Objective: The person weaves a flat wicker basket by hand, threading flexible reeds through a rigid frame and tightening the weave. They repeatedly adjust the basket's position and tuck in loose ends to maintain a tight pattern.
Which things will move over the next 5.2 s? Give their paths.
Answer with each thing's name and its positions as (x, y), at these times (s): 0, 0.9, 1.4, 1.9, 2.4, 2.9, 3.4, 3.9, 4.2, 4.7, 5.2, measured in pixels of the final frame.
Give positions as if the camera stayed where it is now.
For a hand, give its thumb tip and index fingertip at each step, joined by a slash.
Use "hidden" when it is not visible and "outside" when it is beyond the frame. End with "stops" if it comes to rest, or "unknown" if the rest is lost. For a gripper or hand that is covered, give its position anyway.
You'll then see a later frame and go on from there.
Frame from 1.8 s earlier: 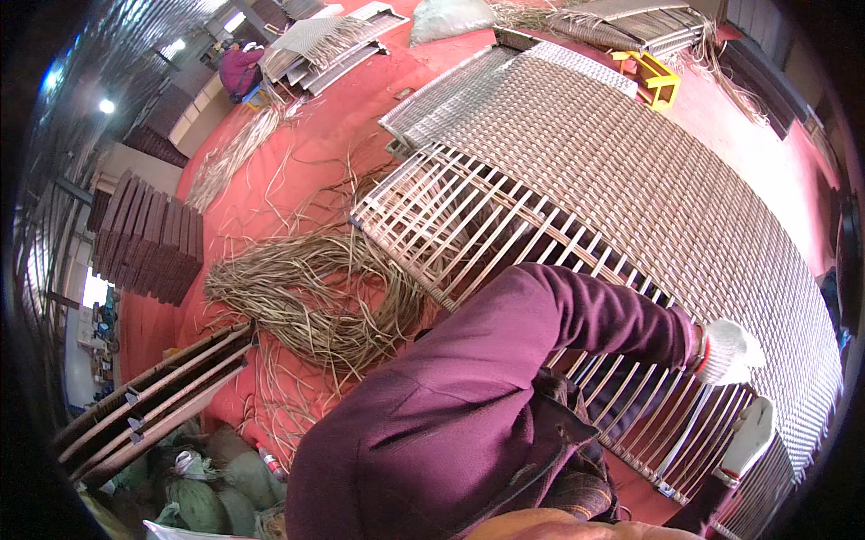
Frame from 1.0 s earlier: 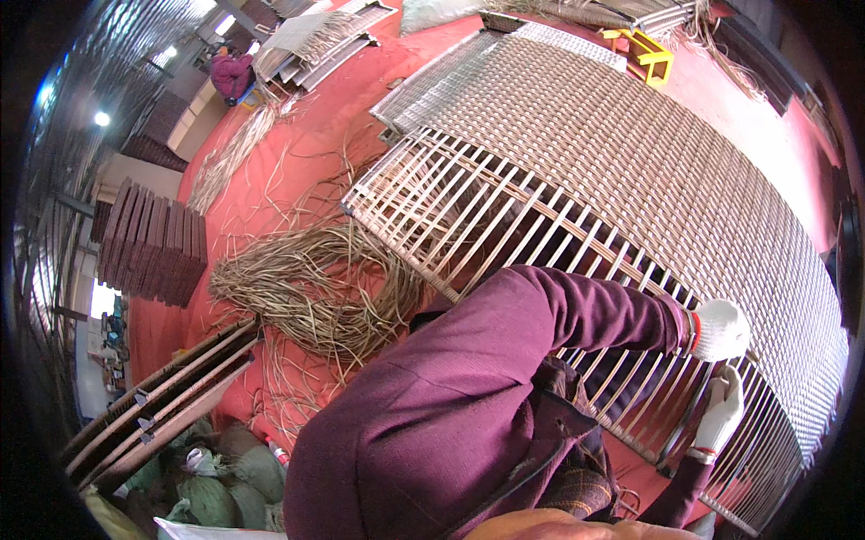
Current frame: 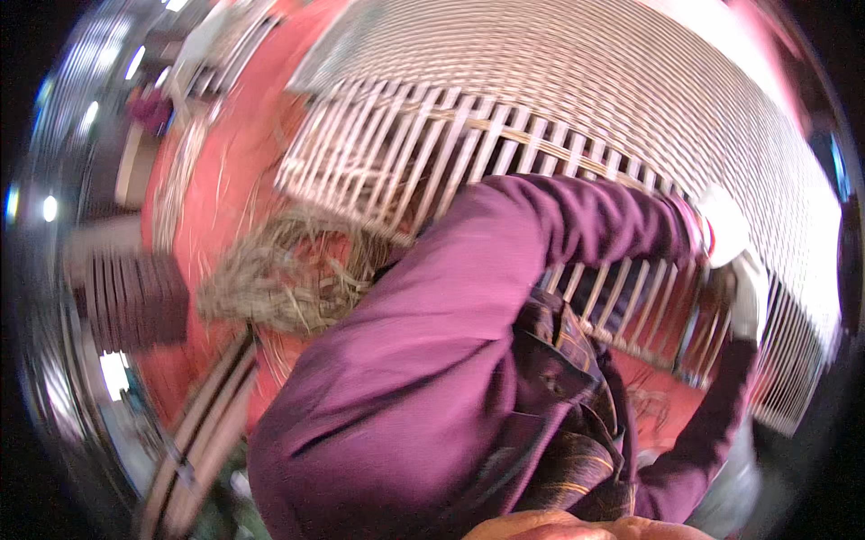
partly woven brown wicker panel: (615, 115) (601, 113) (658, 134) (661, 150) (663, 143) (621, 108) (624, 126) (624, 123) (623, 129) (592, 97) (570, 87)
long flat tan weaving reed: (629, 182) (628, 183) (697, 214) (701, 221) (689, 212) (659, 205) (654, 199) (659, 197) (661, 202) (662, 194) (591, 157)
left hand: (719, 252)/(718, 243) (716, 233)/(712, 224) (654, 264)/(674, 247) (661, 261)/(668, 251) (664, 265)/(672, 254) (684, 275)/(684, 263) (684, 271)/(678, 262) (685, 269)/(678, 260) (684, 272)/(679, 262) (620, 162)/(615, 148) (319, 134)/(324, 143)
right hand: (739, 247)/(729, 244) (766, 251)/(763, 248) (779, 240)/(772, 248) (782, 278)/(774, 269) (731, 249)/(735, 233) (771, 240)/(773, 238) (792, 281)/(793, 267) (763, 251)/(767, 244) (832, 301)/(836, 283) (775, 225)/(779, 208) (630, 183)/(627, 160)

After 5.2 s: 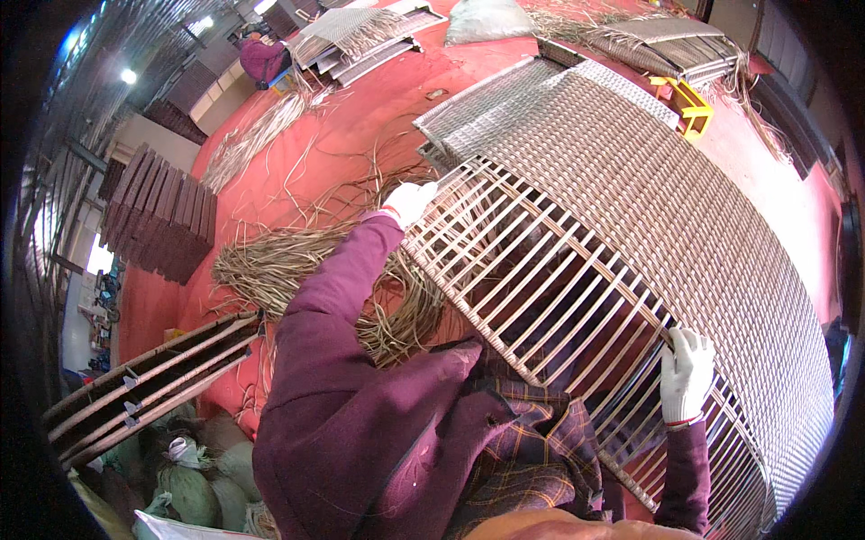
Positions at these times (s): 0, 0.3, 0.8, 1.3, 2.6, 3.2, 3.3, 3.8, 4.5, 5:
partly woven brown wicker panel: (662, 256) (655, 247) (641, 233) (601, 229) (569, 186) (593, 216) (602, 210) (639, 228) stops
long flat tan weaving reed: (655, 321) (660, 322) (662, 323) (582, 257) (521, 197) (536, 214) (533, 209) (530, 206) stops
left hand: (432, 189)/(429, 197) (431, 200)/(431, 204) (439, 217)/(443, 214) (437, 216)/(441, 215) (484, 182)/(487, 181) (500, 193)/(505, 191) (502, 195)/(509, 193) (511, 196)/(513, 197) stops
right hand: (674, 350)/(679, 332) (679, 334)/(683, 329) (681, 313)/(684, 316) (492, 213)/(496, 193) (504, 186)/(511, 183) (530, 204)/(533, 204) stops

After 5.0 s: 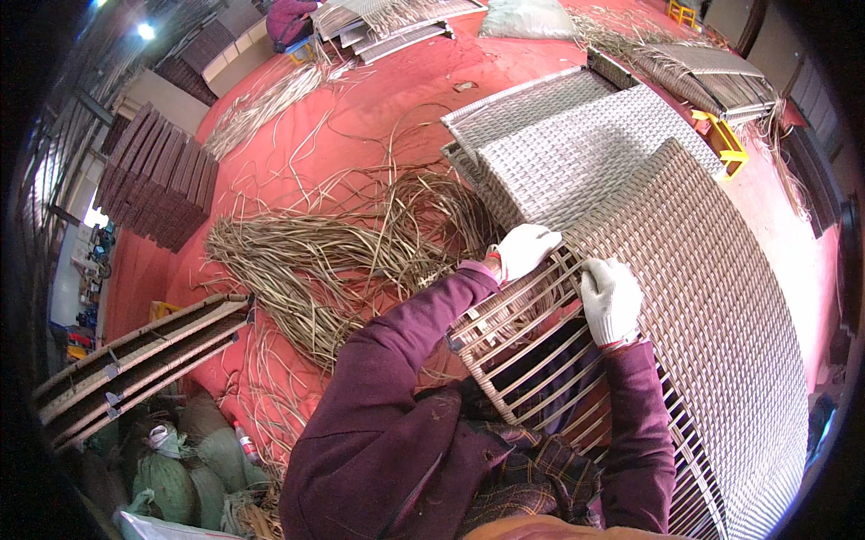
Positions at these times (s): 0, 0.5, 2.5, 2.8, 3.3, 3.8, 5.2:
partly woven brown wicker panel: (687, 319) (687, 320) (661, 326) (687, 320) (685, 322) (667, 333) (668, 312)
long flat tan weaving reed: (576, 273) (574, 273) (629, 360) (629, 360) (629, 360) (629, 360) (609, 351)
left hand: (558, 242)/(551, 245) (556, 240)/(550, 244) (462, 291)/(461, 294) (515, 278)/(513, 264) (525, 295)/(522, 275) (517, 292)/(510, 265) (543, 260)/(548, 249)
right hand: (587, 274)/(588, 268) (587, 275)/(589, 269) (502, 353)/(494, 336) (514, 343)/(508, 328) (513, 349)/(508, 334) (740, 376)/(752, 301) (632, 327)/(631, 309)

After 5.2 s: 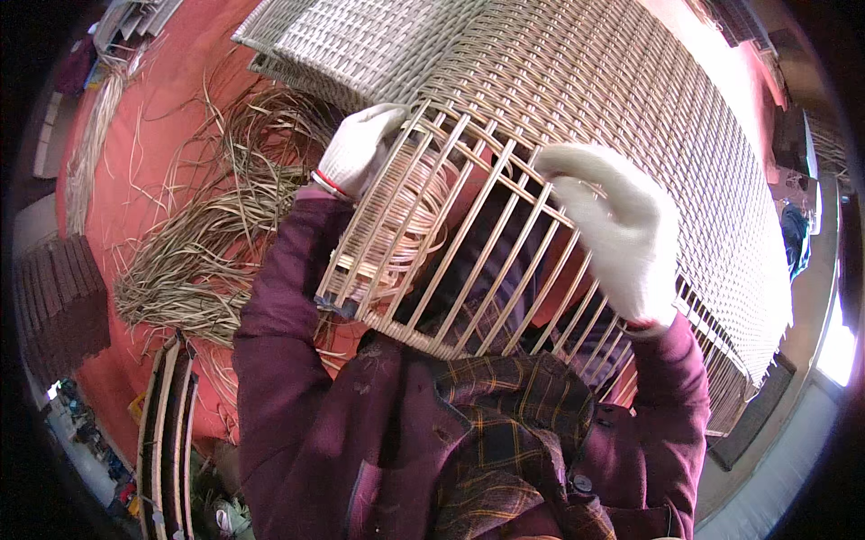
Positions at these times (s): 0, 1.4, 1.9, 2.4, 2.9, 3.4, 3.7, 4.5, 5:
partly woven brown wicker panel: (601, 135) (578, 118) (565, 117) (559, 116) (545, 113) (559, 132) (561, 129) (543, 116) (550, 120)
long flat tan weaving reed: (541, 202) (506, 161) (505, 162) (507, 166) (499, 165) (484, 168) (468, 165) (500, 170) (495, 184)
left hand: (404, 126)/(405, 110) (419, 130)/(433, 133) (422, 122)/(434, 127) (437, 143)/(465, 148) (408, 146)/(423, 137) (403, 141)/(419, 140) (408, 146)/(439, 133) (410, 131)/(423, 130) (440, 173)/(450, 147)
right hand: (573, 186)/(559, 156) (487, 158)/(481, 149) (496, 172)/(473, 158) (495, 180)/(472, 161) (472, 191)/(463, 175) (456, 205)/(442, 182) (451, 212)/(437, 185) (496, 173)/(491, 151) (477, 184)/(474, 166)

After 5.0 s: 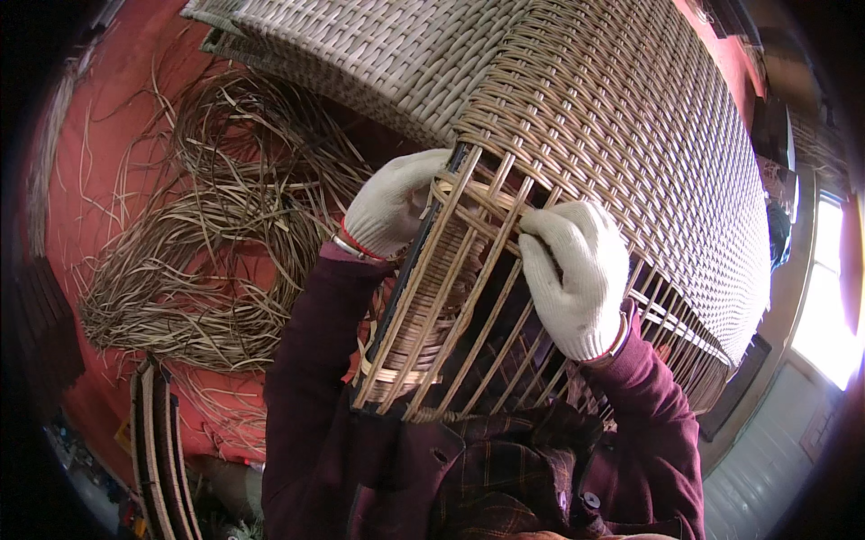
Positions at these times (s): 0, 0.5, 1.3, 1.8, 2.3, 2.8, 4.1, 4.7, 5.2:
partly woven brown wicker panel: (615, 169) (609, 165) (614, 155) (633, 171) (629, 181) (633, 176) (638, 161) (615, 164) (622, 170)
long flat tan weaving reed: (514, 205) (513, 199) (508, 181) (510, 177) (506, 183) (506, 181) (502, 171) (511, 188) (559, 236)
left hand: (465, 205)/(477, 172) (441, 175)/(452, 157) (434, 180)/(439, 156) (436, 154)/(447, 133) (426, 178)/(446, 156) (451, 135)/(461, 121) (431, 171)/(440, 151) (437, 163)/(441, 150) (442, 136)/(449, 117)
right hand: (528, 241)/(529, 221) (517, 264)/(525, 249) (525, 220)/(530, 215) (533, 213)/(539, 214) (534, 223)/(529, 207) (534, 214)/(531, 187) (525, 158)/(519, 144) (511, 258)/(510, 250) (460, 345)/(442, 326)

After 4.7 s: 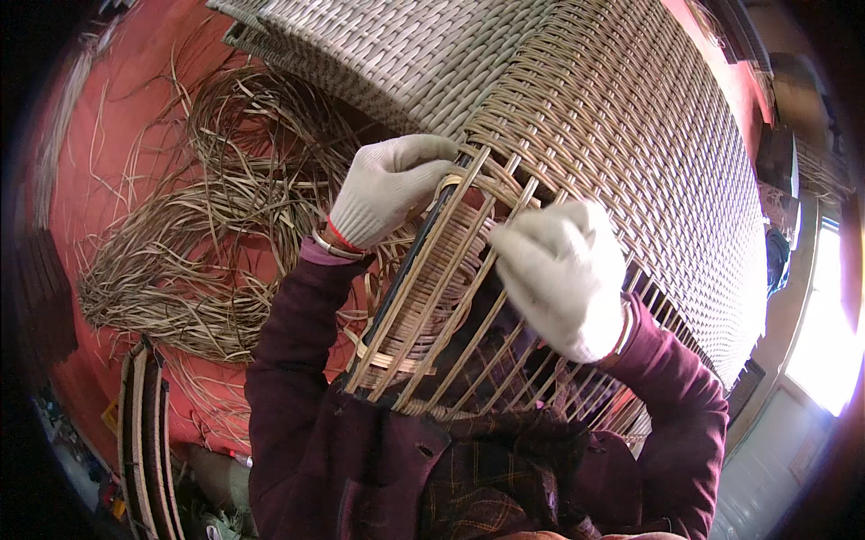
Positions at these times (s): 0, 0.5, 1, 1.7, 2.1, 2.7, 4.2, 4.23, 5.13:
partly woven brown wicker panel: (615, 175) (621, 182) (624, 197) (652, 213) (671, 208) (666, 209) (669, 255) (669, 255) (703, 316)
long flat tan weaving reed: (514, 194) (559, 244) (572, 246) (582, 232) (587, 211) (587, 223) (581, 242) (581, 245) (677, 340)
left hand: (444, 167)/(449, 156) (451, 141)/(459, 124) (442, 128)/(445, 112) (458, 135)/(465, 114) (513, 212)/(528, 210) (430, 149)/(433, 136) (529, 186)/(537, 182) (538, 186)/(546, 183) (591, 204)/(588, 195)
right hand: (510, 260)/(509, 252) (455, 343)/(439, 322) (582, 277)/(585, 260) (610, 243)/(604, 229) (616, 222)/(609, 209) (607, 218)/(597, 202) (624, 217)/(606, 189) (626, 218)/(608, 189) (692, 386)/(691, 378)

